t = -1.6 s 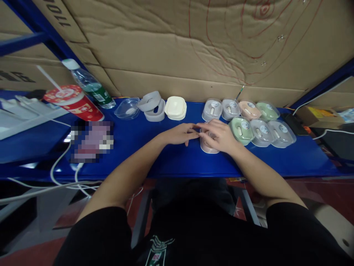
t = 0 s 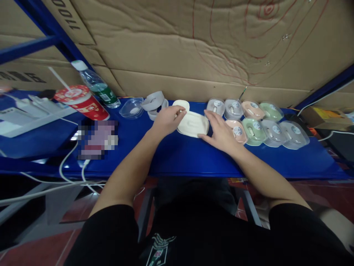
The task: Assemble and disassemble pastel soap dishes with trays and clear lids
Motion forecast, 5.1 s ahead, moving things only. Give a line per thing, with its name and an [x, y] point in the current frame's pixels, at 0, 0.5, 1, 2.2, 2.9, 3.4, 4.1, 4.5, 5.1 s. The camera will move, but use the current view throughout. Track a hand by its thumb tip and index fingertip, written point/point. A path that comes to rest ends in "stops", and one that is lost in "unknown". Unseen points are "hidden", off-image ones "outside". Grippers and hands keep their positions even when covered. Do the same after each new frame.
cream soap tray: [193, 124] [190, 137] [191, 138] [191, 143] [190, 136] [186, 138] [179, 135] stops
grey slotted soap dish: [153, 101] [157, 101] [162, 89] [192, 134] [190, 135] [186, 137] [179, 136] stops
clear lid with sticker: [132, 107] [132, 107] [132, 107] [132, 107] [133, 106] [133, 105] [184, 120] [178, 130] [179, 131]
left hand: [183, 113]/[184, 113] [167, 107]/[162, 101] [162, 96]/[152, 94] [181, 123]/[180, 124] [152, 104]/[149, 103] [137, 101]/[131, 100] [174, 113]/[175, 115] [174, 125]/[166, 132] [175, 126]/[165, 132]
right hand: [198, 136]/[201, 113] [193, 148]/[189, 132] [194, 140]/[195, 116] [202, 127]/[197, 124] [199, 129]/[195, 127] [191, 146]/[188, 126] [194, 132]/[197, 113] [190, 138]/[190, 123] [191, 138]/[190, 124]

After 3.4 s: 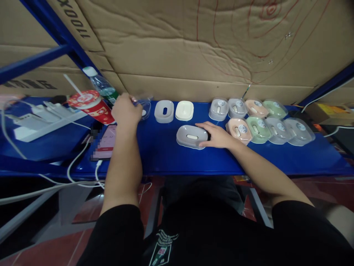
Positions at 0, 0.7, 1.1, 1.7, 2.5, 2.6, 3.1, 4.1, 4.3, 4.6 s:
cream soap tray: [192, 137] [185, 135] [185, 135] [187, 134] [193, 129] [196, 126] [200, 115] [201, 108] stops
grey slotted soap dish: [192, 137] [185, 135] [185, 135] [186, 134] [193, 129] [196, 126] [200, 114] [201, 108] stops
clear lid with sticker: [142, 107] [191, 120] [185, 130] [186, 130] [194, 125] [196, 122] [201, 110] [202, 105] stops
cream soap tray: [185, 111] [185, 111] [185, 111] [185, 111] [185, 111] [185, 111] [185, 111] [194, 130] stops
left hand: [143, 103]/[137, 102] [180, 114]/[180, 115] [179, 125]/[172, 132] [181, 126]/[171, 132] [191, 127]/[186, 120] [193, 127]/[189, 118] [194, 125]/[192, 113] [189, 141]/[189, 140] [187, 129]/[184, 126] [174, 122]/[170, 117]
right hand: [197, 145]/[194, 126] [200, 131]/[202, 113] [196, 137]/[195, 122] [197, 137]/[195, 124] [207, 126]/[203, 117] [207, 124]/[204, 117] [202, 127]/[201, 115] [199, 137]/[195, 130] [198, 141]/[197, 135] [199, 138]/[198, 135]

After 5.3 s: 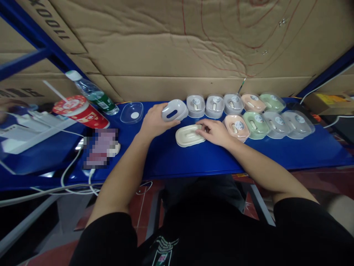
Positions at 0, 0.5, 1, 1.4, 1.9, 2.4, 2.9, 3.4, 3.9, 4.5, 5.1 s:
grey slotted soap dish: [174, 112] [192, 133] [188, 134] [190, 135] [191, 134] [191, 136] [192, 133] [192, 133] [191, 132] [192, 133] [191, 128]
clear lid with sticker: [132, 112] [132, 112] [132, 112] [148, 111] [190, 112] [193, 122] [192, 129] [192, 129] [191, 128] [192, 128] [192, 124]
left hand: [180, 124]/[171, 106] [196, 144]/[193, 123] [168, 113]/[159, 107] [152, 119]/[153, 111] [172, 110]/[177, 105] [192, 134]/[188, 109] [189, 147]/[188, 119] [190, 145]/[188, 119] [189, 145]/[188, 118] [189, 144]/[186, 117] [189, 141]/[184, 113]
right hand: [197, 131]/[196, 125] [194, 135]/[189, 124] [194, 138]/[189, 123] [194, 139]/[190, 123] [198, 128]/[205, 100] [195, 137]/[202, 108] [194, 143]/[194, 115] stops

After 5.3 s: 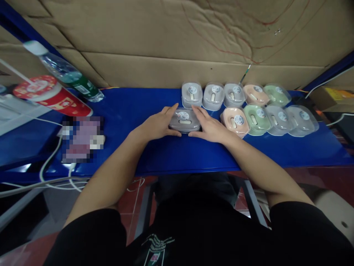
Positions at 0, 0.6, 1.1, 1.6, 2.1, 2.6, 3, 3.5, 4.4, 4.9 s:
cream soap tray: [185, 122] [186, 125] [186, 124] [186, 124] [194, 127] [192, 127] [191, 127] [189, 127] [164, 113] [186, 126]
grey slotted soap dish: [185, 122] [185, 124] [186, 123] [185, 123] [195, 125] [208, 125] [206, 125] [189, 127] [166, 112] [186, 126]
clear lid with sticker: [185, 118] [184, 120] [185, 120] [184, 120] [195, 120] [208, 119] [207, 119] [188, 124] [164, 108] [184, 122]
left hand: [183, 136]/[179, 104] [178, 135]/[180, 107] [180, 134]/[181, 106] [179, 133]/[180, 107] [185, 125]/[186, 108] [185, 130]/[187, 116] [185, 132]/[184, 114] [186, 142]/[188, 109] [168, 125]/[155, 98] [183, 137]/[188, 115]
right hand: [189, 135]/[190, 104] [188, 137]/[187, 108] [190, 137]/[187, 110] [189, 137]/[188, 111] [188, 138]/[183, 127] [196, 128]/[195, 123] [195, 132]/[194, 115] [191, 141]/[184, 118] [191, 139]/[186, 114] [190, 137]/[188, 107]

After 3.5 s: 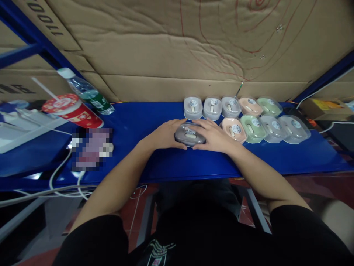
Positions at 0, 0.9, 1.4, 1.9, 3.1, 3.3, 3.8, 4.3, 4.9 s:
cream soap tray: [190, 136] [168, 124] [188, 135] [187, 135] [189, 134] [188, 133] [190, 128] [191, 127] [192, 131]
grey slotted soap dish: [190, 136] [169, 123] [188, 135] [186, 135] [188, 133] [189, 132] [191, 126] [191, 125] [192, 128]
clear lid with sticker: [190, 132] [169, 120] [187, 131] [169, 112] [165, 119] stops
left hand: [188, 149]/[189, 119] [171, 134]/[159, 111] [185, 145]/[190, 125] [161, 107]/[164, 111] [186, 144]/[186, 121] [188, 145]/[189, 119] [189, 139]/[187, 115] [187, 134]/[186, 117] [189, 144]/[191, 120]
right hand: [193, 149]/[186, 128] [192, 147]/[188, 124] [191, 145]/[189, 118] [194, 142]/[189, 124] [192, 144]/[191, 121] [192, 143]/[191, 119] [192, 136]/[204, 101] [194, 137]/[211, 97] [194, 138]/[204, 100]

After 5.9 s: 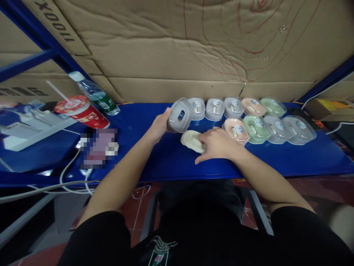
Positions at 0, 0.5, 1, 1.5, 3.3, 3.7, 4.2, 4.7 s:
cream soap tray: [196, 110] [196, 110] [196, 110] [196, 110] [196, 110] [196, 110] [192, 111] [194, 123]
grey slotted soap dish: [196, 109] [196, 109] [196, 109] [196, 109] [196, 109] [196, 109] [192, 111] [193, 121]
clear lid with sticker: [197, 106] [197, 106] [197, 106] [197, 106] [197, 106] [197, 106] [192, 107] [192, 118]
cream soap tray: [193, 141] [206, 131] [202, 133] [199, 132] [167, 114] [171, 112] stops
grey slotted soap dish: [180, 116] [187, 128] [182, 127] [178, 127] [149, 110] [155, 109] stops
clear lid with sticker: [168, 118] [168, 118] [167, 116] [157, 116] [127, 112] stops
left hand: [171, 106]/[181, 117] [178, 123]/[178, 123] [178, 130]/[176, 122] [174, 129]/[169, 121] [165, 124]/[162, 116] [167, 120]/[162, 107] [164, 115]/[152, 108] [164, 112]/[155, 105]
right hand: [195, 163]/[202, 147] [197, 140]/[203, 135] [195, 147]/[190, 134] [197, 149]/[185, 140] [194, 147]/[190, 128] [194, 144]/[190, 125] [189, 131]/[189, 111] [187, 133]/[190, 116]

